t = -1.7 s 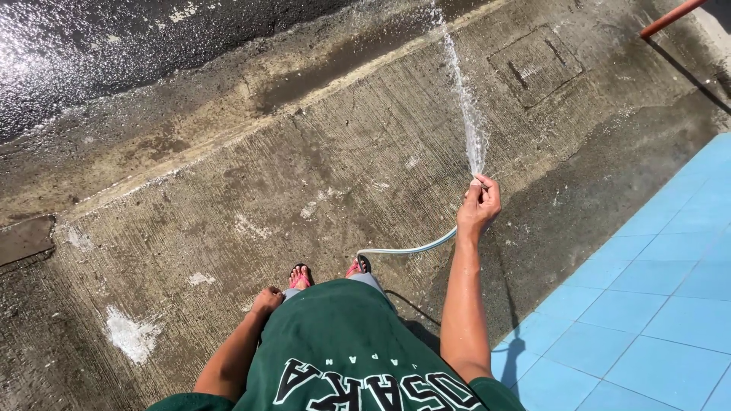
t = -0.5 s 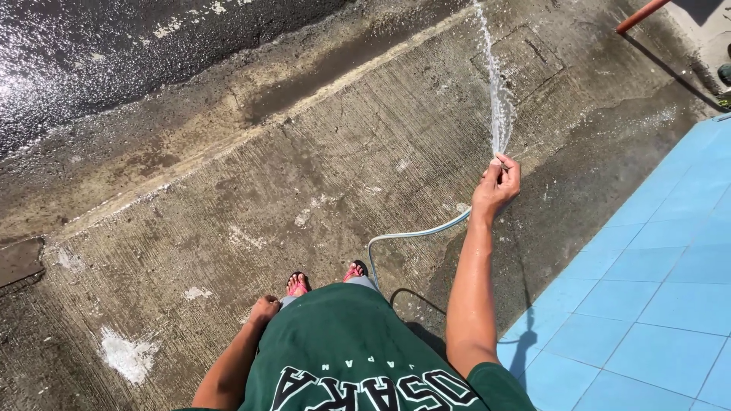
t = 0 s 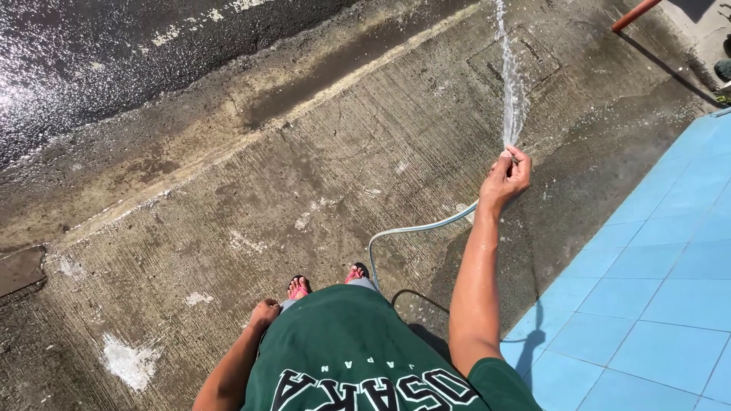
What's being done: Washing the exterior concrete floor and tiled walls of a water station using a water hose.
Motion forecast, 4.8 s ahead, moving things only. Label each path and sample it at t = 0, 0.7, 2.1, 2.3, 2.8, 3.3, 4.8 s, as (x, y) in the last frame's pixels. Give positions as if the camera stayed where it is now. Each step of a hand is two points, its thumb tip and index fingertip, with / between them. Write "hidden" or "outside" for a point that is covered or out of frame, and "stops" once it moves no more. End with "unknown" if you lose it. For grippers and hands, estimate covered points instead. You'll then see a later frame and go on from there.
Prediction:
light blue water hose: (427, 226) (434, 223) (440, 214) (439, 213) (440, 209) (439, 205) (441, 197)
right hand: (510, 152)/(511, 146) (524, 149)/(525, 143) (535, 143)/(535, 136) (538, 142)/(536, 135) (540, 139)/(539, 132) (540, 135)/(539, 128) (543, 127)/(542, 120)

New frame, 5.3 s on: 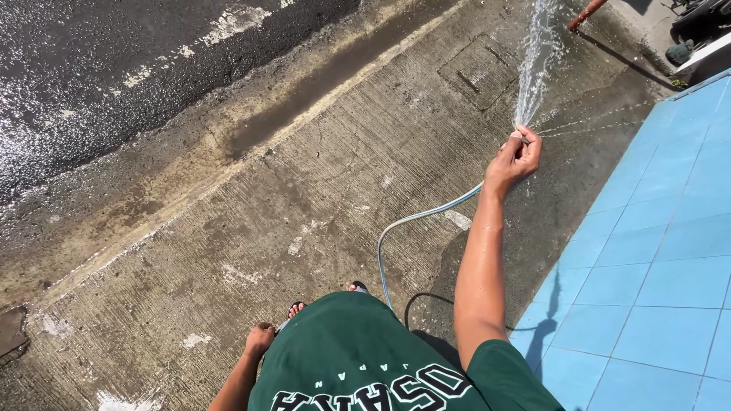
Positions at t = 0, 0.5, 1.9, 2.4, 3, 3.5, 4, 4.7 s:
light blue water hose: (429, 212) (428, 217) (453, 161) (453, 135) (441, 107) (444, 98) (445, 96) (438, 99)
left hand: (274, 325)/(278, 324) (274, 324)/(276, 325) (305, 250)/(303, 251) (298, 227)/(288, 231) (289, 174)/(279, 176) (300, 190)/(289, 194) (300, 184)/(292, 187) (295, 189)/(286, 191)
right hand: (519, 135)/(517, 128) (513, 139)/(511, 133) (530, 84)/(528, 79) (524, 60)/(522, 55) (512, 29)/(511, 22) (509, 26)/(508, 18) (510, 23)/(508, 16) (503, 27)/(503, 18)

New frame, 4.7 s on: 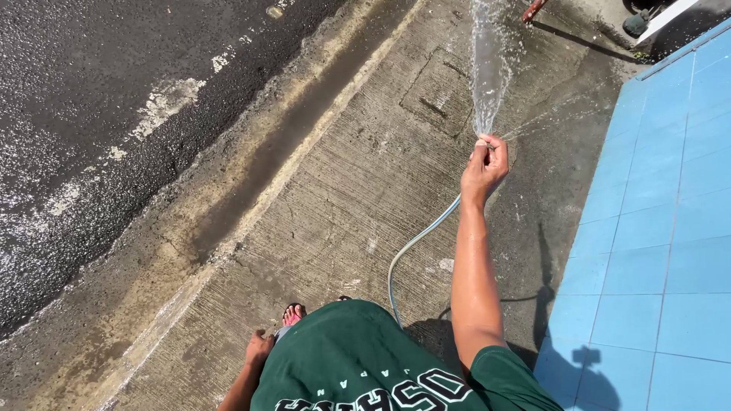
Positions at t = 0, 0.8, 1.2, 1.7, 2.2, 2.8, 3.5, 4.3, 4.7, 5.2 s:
light blue water hose: (421, 234) (410, 253) (401, 267) (400, 276) (400, 270) (392, 267) (391, 256) (389, 253) (385, 267) (377, 284)
left hand: (276, 330)/(265, 326) (271, 329)/(263, 326) (269, 334)/(261, 330) (268, 335)/(260, 331) (268, 335)/(260, 331) (268, 335)/(260, 331) (264, 336)/(257, 333) stops
right hand: (482, 144)/(480, 136) (446, 172)/(442, 165) (427, 188)/(424, 182) (423, 199)/(420, 193) (429, 192)/(426, 186) (422, 186)/(419, 179) (428, 171)/(425, 163) (429, 167)/(426, 159) (412, 188)/(409, 181) (388, 212)/(385, 206)

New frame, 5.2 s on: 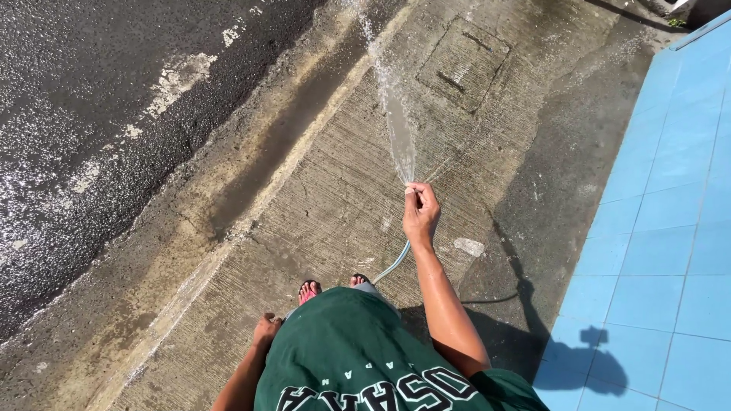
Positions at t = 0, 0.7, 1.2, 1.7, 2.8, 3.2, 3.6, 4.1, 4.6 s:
light blue water hose: (397, 261) (398, 257) (398, 246) (398, 242) (395, 242) (396, 244) (395, 243) (393, 243) (390, 246)
right hand: (410, 190)/(406, 184) (413, 180)/(410, 175) (420, 165)/(418, 159) (423, 158)/(420, 150) (412, 161)/(408, 154) (414, 162)/(410, 156) (414, 161)/(409, 153) (410, 161)/(406, 154) (402, 168)/(397, 161)

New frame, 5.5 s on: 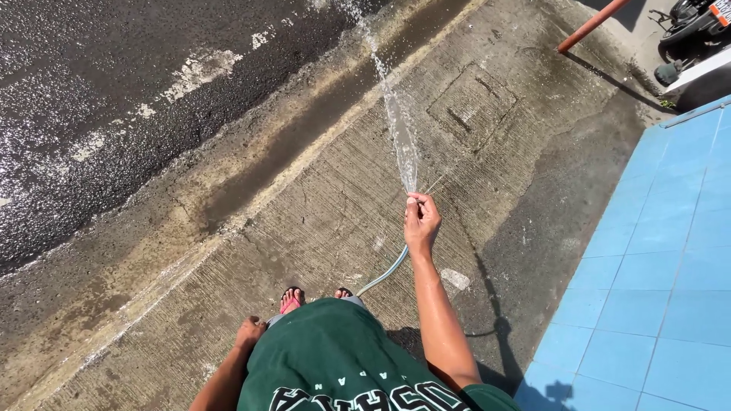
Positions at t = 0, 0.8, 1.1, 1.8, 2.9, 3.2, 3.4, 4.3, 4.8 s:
light blue water hose: (391, 269) (389, 268) (389, 267) (382, 271) (381, 257) (380, 243) (380, 237) (376, 231) (383, 235)
left hand: (270, 317)/(261, 314) (269, 317)/(260, 315) (270, 317)/(260, 315) (268, 319)/(257, 317) (265, 320)/(254, 317) (264, 318)/(255, 316) (266, 321)/(253, 317) (255, 322)/(246, 320) (258, 319)/(251, 320)
right hand: (411, 201)/(408, 194) (409, 198)/(405, 191) (407, 198)/(404, 191) (395, 201)/(392, 193) (410, 177)/(407, 171) (421, 157)/(418, 153) (422, 149)/(420, 146) (428, 141)/(426, 135) (428, 152)/(427, 145)

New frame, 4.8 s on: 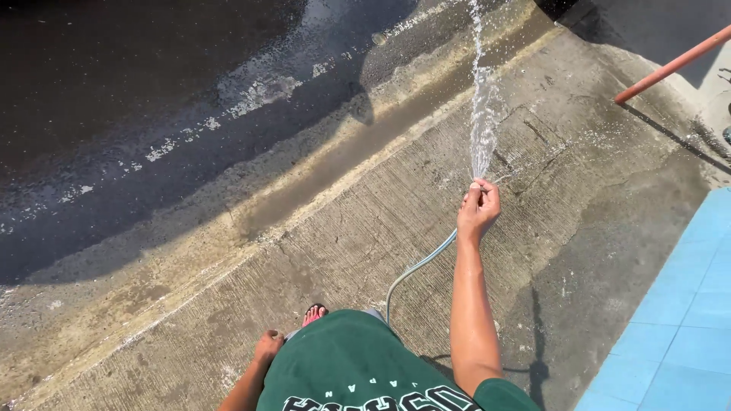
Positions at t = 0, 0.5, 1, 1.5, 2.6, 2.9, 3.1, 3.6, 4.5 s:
light blue water hose: (420, 263) (422, 270) (425, 264) (428, 269) (444, 245) (450, 246) (445, 250) (435, 261) (410, 267)
left hand: (286, 328)/(279, 328) (283, 330)/(278, 329) (285, 333)/(280, 332) (287, 331)/(282, 331) (290, 335)/(285, 335) (310, 324)/(304, 323) (321, 310)/(318, 310) (320, 328)/(313, 328) (300, 341)/(294, 339)
right hand: (474, 186)/(474, 179) (480, 196)/(480, 189) (493, 184)/(493, 179) (488, 194)/(488, 189) (520, 164)/(519, 159) (504, 163)/(504, 157) (480, 173)/(478, 170) (438, 194)/(434, 191) (426, 194)/(423, 190)

